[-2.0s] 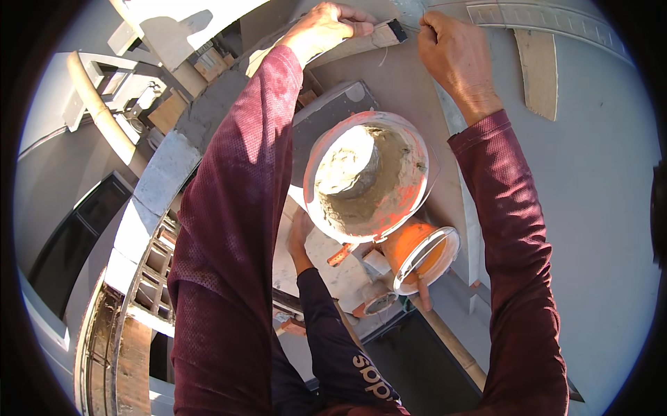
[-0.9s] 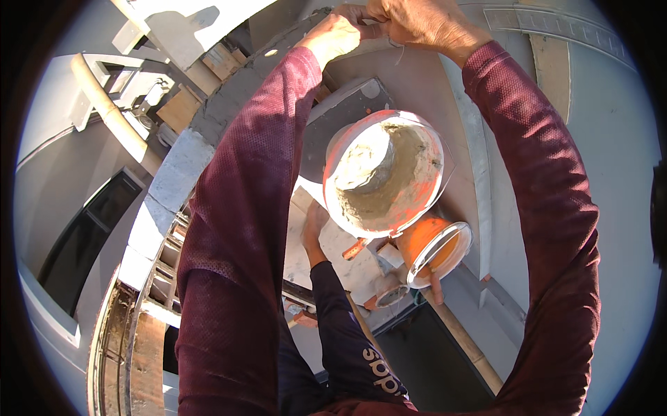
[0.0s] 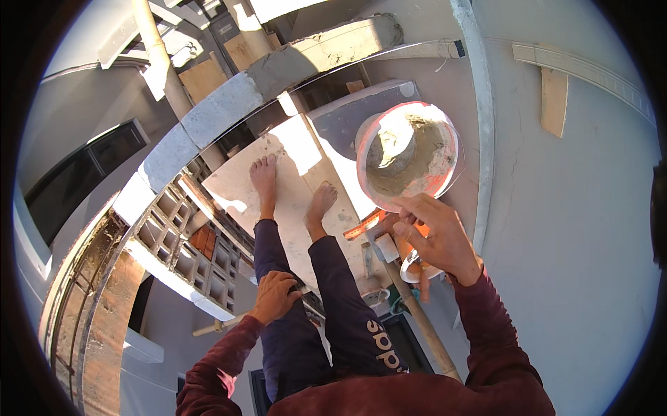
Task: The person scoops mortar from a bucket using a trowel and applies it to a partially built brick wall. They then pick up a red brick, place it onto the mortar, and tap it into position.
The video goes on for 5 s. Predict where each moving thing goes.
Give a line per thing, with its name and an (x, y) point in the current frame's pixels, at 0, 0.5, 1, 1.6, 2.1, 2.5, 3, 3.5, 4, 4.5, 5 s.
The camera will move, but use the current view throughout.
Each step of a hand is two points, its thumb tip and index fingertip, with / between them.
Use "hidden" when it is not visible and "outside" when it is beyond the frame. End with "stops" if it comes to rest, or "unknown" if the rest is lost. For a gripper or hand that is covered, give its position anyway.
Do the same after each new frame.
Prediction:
small white bucket of gray mortar: (375, 298) (375, 298) (375, 298) (375, 298) (375, 298) (375, 298) (375, 298) (375, 298) (375, 298) (364, 293) (371, 313)
left hand: (301, 289)/(300, 276) (335, 213)/(337, 205) (311, 296)/(299, 279) (299, 308)/(294, 303) (237, 329)/(232, 304) (202, 265)/(193, 243) (417, 332)/(421, 319) (295, 340)/(300, 308) (300, 357)/(298, 334) (304, 356)/(302, 334) (288, 343)/(284, 322)
right hand: (410, 215)/(408, 189) (467, 70)/(471, 56) (372, 302)/(364, 284) (337, 322)/(332, 308) (327, 329)/(327, 314) (331, 315)/(328, 309) (306, 320)/(300, 316) (343, 330)/(337, 329) (351, 301)/(359, 298) (353, 295)/(353, 293) (357, 316)/(354, 315)

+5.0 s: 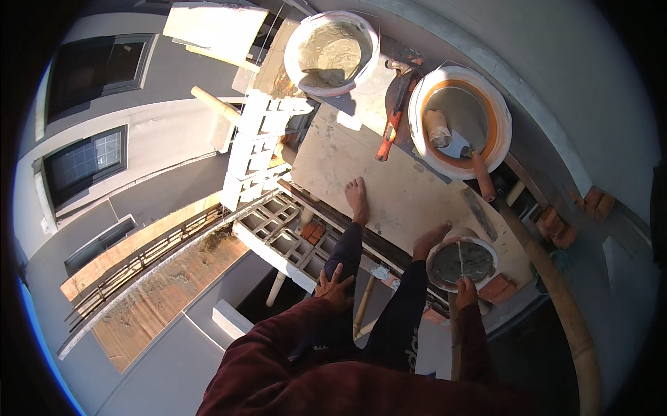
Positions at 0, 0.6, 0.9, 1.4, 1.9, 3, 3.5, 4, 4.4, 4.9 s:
small white bucket of gray mortar: (462, 264) (336, 188) (316, 158) (320, 146) stops
steel trowel with wooden handle: (469, 154) (469, 154) (469, 154) (469, 154) (476, 157) (342, 146) (334, 145) (318, 128) (333, 146) (306, 135)
left hand: (353, 302)/(352, 278) (348, 289)/(346, 268) (348, 287)/(349, 266) (334, 278)/(336, 258) (353, 272)/(349, 258) (364, 276)/(362, 270) (365, 271)/(365, 266) (365, 270)/(366, 266) stops
right hand: (461, 281)/(460, 283) (347, 197)/(348, 199) (320, 164)/(322, 165) (340, 161)/(344, 162) (485, 168)/(497, 161) (359, 147)/(357, 138) (336, 146)/(343, 148) (329, 121)/(331, 118) (340, 143)/(344, 143) (320, 126)/(320, 121)

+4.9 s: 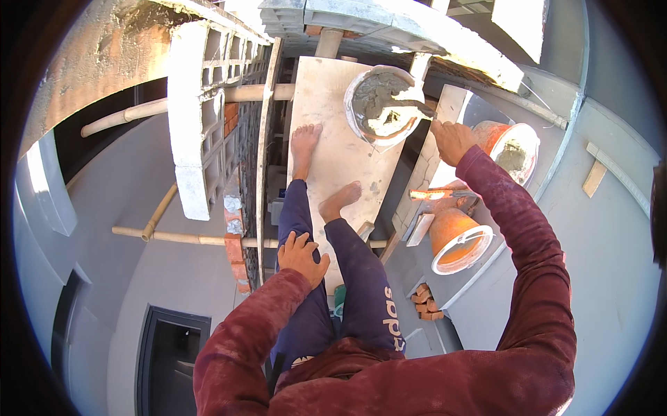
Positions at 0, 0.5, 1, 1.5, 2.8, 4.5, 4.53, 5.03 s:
steel trowel with wooden handle: (411, 103) (390, 112) (393, 122) (393, 133) (417, 104) (393, 115) (397, 117) (391, 99)
right hand: (437, 135)/(440, 132) (397, 139)/(400, 131) (397, 153)/(400, 150) (409, 133)/(406, 137) (444, 141)/(445, 134) (401, 136)/(404, 130) (404, 138)/(408, 132) (407, 106)/(408, 106)

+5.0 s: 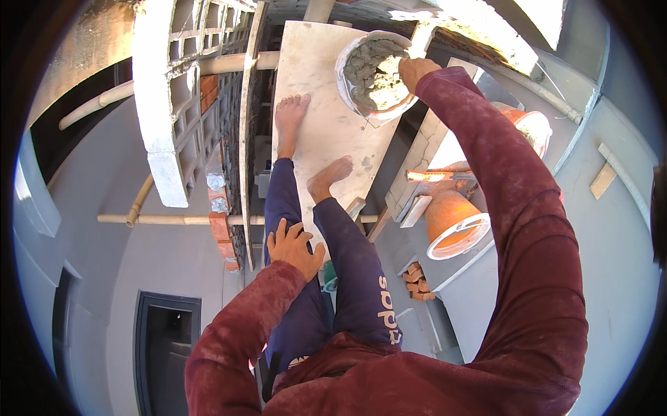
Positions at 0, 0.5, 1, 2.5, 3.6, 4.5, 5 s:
steel trowel with wooden handle: (390, 69) (402, 84) (368, 105) (374, 105) (381, 89) (374, 106) (371, 87)
right hand: (408, 78)/(410, 78) (423, 130)/(428, 115) (373, 113)/(370, 116) (379, 110)/(380, 113) (392, 122)/(394, 117) (393, 107)/(380, 111) (378, 115)/(382, 118)

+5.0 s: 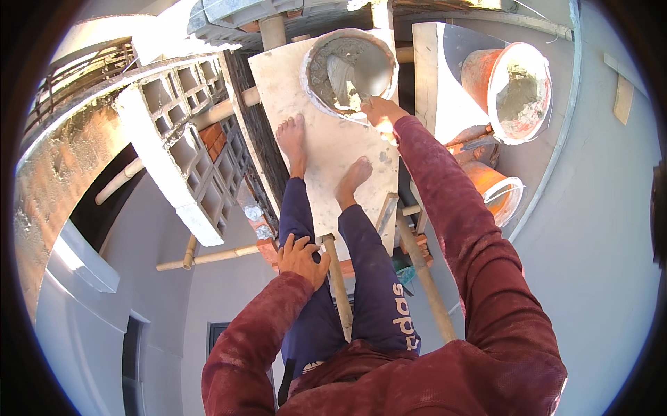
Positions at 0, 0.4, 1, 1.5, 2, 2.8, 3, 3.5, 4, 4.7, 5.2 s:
steel trowel with wooden handle: (347, 87) (401, 105) (504, 96) (503, 98) (515, 106) (396, 103) (361, 105) (366, 107) (357, 100) (393, 90) (356, 96)
left hand: (326, 256)/(316, 249) (320, 249)/(310, 241) (317, 243)/(307, 236) (325, 245)/(313, 240) (330, 247)/(317, 241) (335, 253)/(324, 246) (335, 255)/(325, 247) (336, 253)/(327, 247) (336, 254)/(326, 249) (339, 254)/(330, 247) (334, 255)/(325, 250)
right hand: (363, 112)/(371, 113) (415, 154)/(425, 146) (510, 132)/(509, 130) (507, 126)/(515, 135) (523, 162)/(518, 147) (401, 148)/(408, 137) (370, 133)/(374, 126) (392, 128)/(390, 136) (370, 116)/(372, 128) (416, 116)/(418, 112) (374, 93)/(362, 102)

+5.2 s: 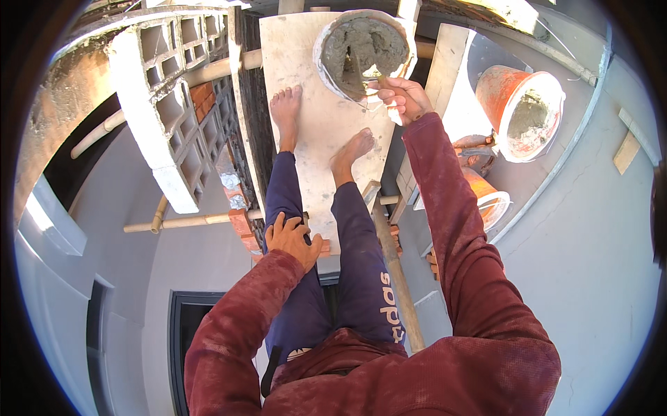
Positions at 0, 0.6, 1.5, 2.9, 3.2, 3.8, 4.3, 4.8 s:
steel trowel with wooden handle: (368, 79) (373, 86) (395, 70) (392, 76) (412, 66) (375, 86) (384, 85) (378, 81)
left hand: (317, 239)/(306, 232) (316, 237)/(306, 231) (345, 326)/(332, 321) (341, 211)/(336, 205) (340, 207)/(336, 203) (332, 208)/(330, 202) (331, 215)/(331, 206) (331, 209)/(331, 203)
right hand: (386, 81)/(372, 87) (381, 103)/(383, 101) (407, 111)/(408, 105) (422, 109)/(430, 102) (437, 106)/(441, 98) (416, 103)/(410, 111) (408, 109)/(419, 108) (392, 98)/(393, 97)

